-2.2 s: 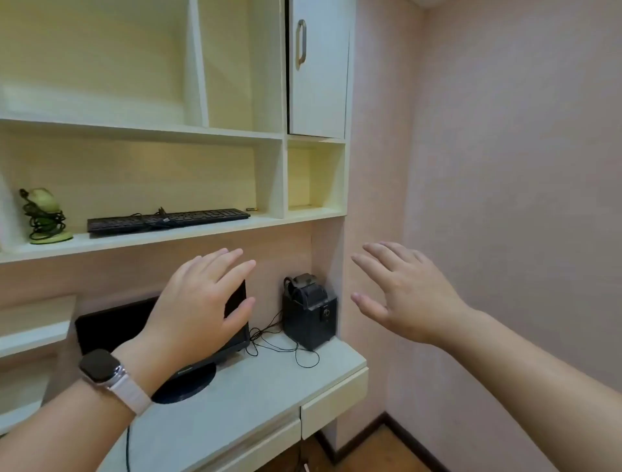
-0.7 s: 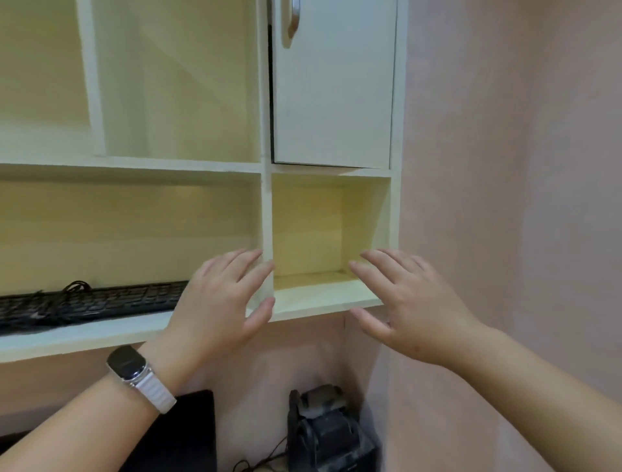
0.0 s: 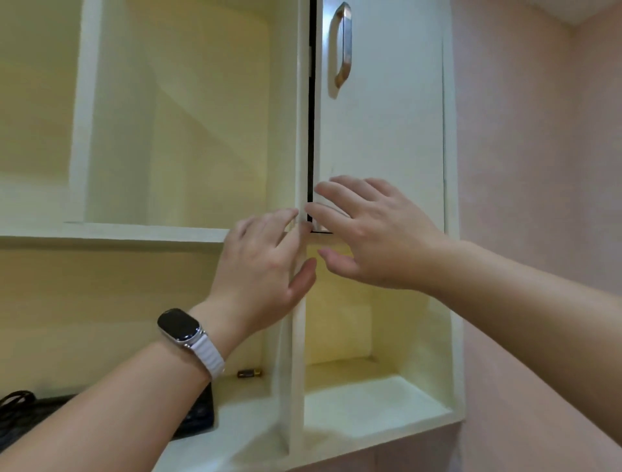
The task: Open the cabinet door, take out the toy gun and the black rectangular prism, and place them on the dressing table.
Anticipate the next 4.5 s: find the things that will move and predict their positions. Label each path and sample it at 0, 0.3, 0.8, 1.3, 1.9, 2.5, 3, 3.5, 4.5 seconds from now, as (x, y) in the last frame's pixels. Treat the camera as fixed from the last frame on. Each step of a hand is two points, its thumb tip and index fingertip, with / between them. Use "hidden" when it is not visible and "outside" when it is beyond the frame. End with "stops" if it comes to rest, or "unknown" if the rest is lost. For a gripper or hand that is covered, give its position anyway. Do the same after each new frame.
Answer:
cream cabinet door with metal handle: (381, 88) (382, 84) (408, 72) (481, 48) (526, 79) (524, 112) stops
white and purple toy gun: hidden hidden hidden (338, 191) (338, 191) (338, 191) (340, 188) (354, 167) (381, 186)
black rectangular prism: hidden hidden hidden (316, 213) (316, 213) hidden hidden hidden (342, 208)
left hand: (308, 257)/(300, 222) (303, 262)/(297, 226) (302, 262)/(296, 228) (305, 263)/(296, 229) (311, 269)/(308, 231) (345, 217)/(334, 210) (339, 204)/(330, 203) (340, 214)/(332, 212) (371, 205)/(344, 208)
right hand: (323, 247)/(319, 207) (320, 235)/(319, 200) (360, 221)/(348, 186) (494, 199)/(497, 182) (621, 216)/(613, 201) (404, 216)/(399, 203) (347, 206)/(355, 202) (374, 179)/(374, 185) (412, 225)/(408, 205)

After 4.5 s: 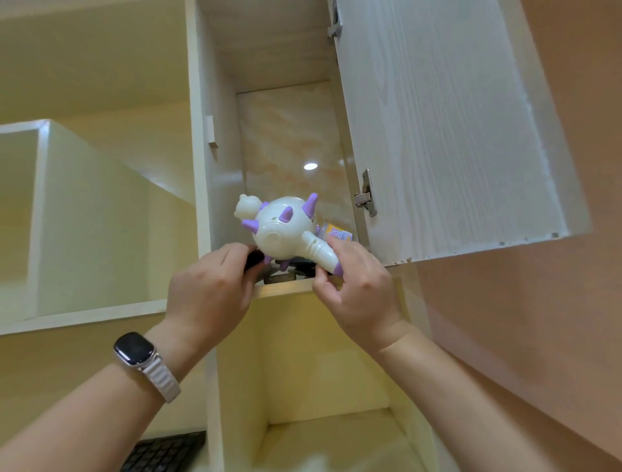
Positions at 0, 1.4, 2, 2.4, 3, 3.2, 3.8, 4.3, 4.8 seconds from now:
white and purple toy gun: (284, 228) (267, 255) outside hidden hidden hidden hidden hidden hidden
black rectangular prism: (254, 259) (186, 272) (147, 466) hidden hidden hidden hidden hidden hidden
left hand: (260, 254)/(248, 260) (176, 302)/(165, 306) outside/(131, 471) unknown
right hand: (323, 263)/(326, 239) (274, 307)/(279, 295) outside unknown

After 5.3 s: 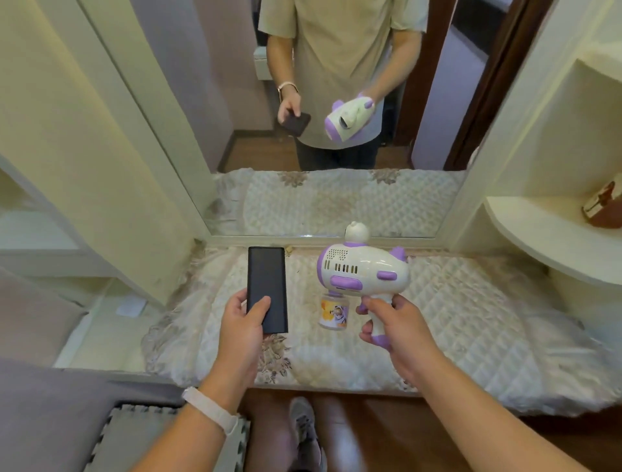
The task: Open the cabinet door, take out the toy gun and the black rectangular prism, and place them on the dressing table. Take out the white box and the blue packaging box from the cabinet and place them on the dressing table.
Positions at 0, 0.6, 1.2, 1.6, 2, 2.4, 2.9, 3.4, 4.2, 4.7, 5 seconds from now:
white and purple toy gun: (363, 272) (282, 244) (264, 256) (264, 256) (264, 256) (264, 256) (264, 256) hidden hidden hidden hidden
black rectangular prism: (267, 290) (224, 268) (226, 276) (223, 276) (223, 277) (223, 277) (223, 277) hidden hidden hidden hidden
left hand: (264, 297)/(256, 286) (221, 271)/(218, 266) (221, 280)/(217, 277) (219, 282)/(210, 276) (222, 282)/(214, 271) (221, 300)/(207, 283) outside unknown
right hand: (362, 300)/(364, 299) (284, 265)/(283, 264) (267, 275)/(266, 272) (268, 268)/(273, 267) (277, 265)/(286, 262) (262, 279)/(263, 266) (139, 427)/(123, 395) unknown

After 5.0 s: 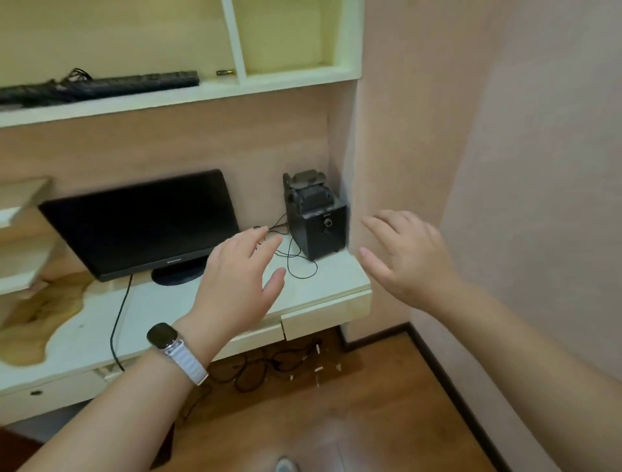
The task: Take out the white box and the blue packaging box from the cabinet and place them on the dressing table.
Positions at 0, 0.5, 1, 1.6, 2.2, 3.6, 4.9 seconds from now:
flat white box: hidden outside outside hidden hidden outside (266, 105)
blue packaging box: hidden outside outside outside outside outside (323, 110)
left hand: (281, 269)/(276, 236) (249, 135)/(247, 109) outside outside outside outside (274, 106)/(275, 106)
right hand: (364, 247)/(368, 221) (294, 122)/(303, 106) outside outside outside outside (315, 137)/(320, 123)

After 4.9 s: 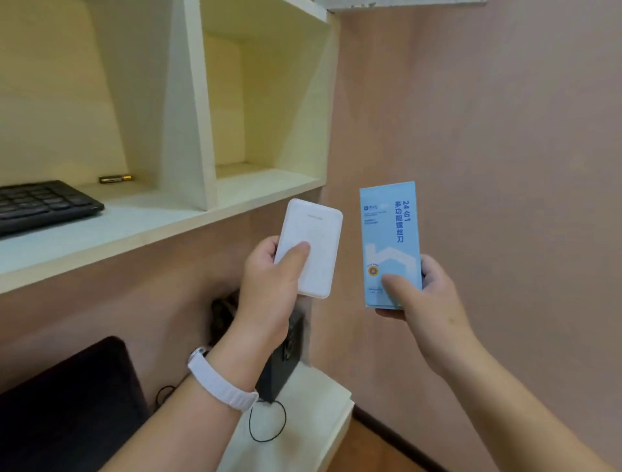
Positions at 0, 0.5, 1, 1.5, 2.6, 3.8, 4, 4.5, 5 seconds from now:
flat white box: (308, 248) (542, 369) hidden hidden hidden hidden hidden hidden hidden
blue packaging box: (391, 245) outside hidden hidden hidden hidden hidden hidden hidden
left hand: (303, 244)/(304, 243) (544, 365)/(543, 360) unknown
right hand: (387, 279)/(388, 261) outside unknown

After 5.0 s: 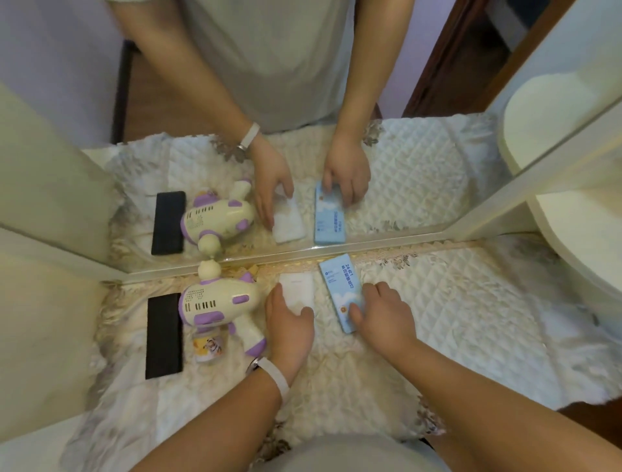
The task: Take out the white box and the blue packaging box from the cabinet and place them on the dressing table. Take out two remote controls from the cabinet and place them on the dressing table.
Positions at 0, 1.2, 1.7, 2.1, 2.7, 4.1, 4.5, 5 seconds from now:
blue packaging box: (343, 292) (413, 363) hidden hidden hidden hidden hidden hidden
left hand: (306, 309)/(282, 285) outside unknown
right hand: (353, 303)/(367, 294) outside unknown

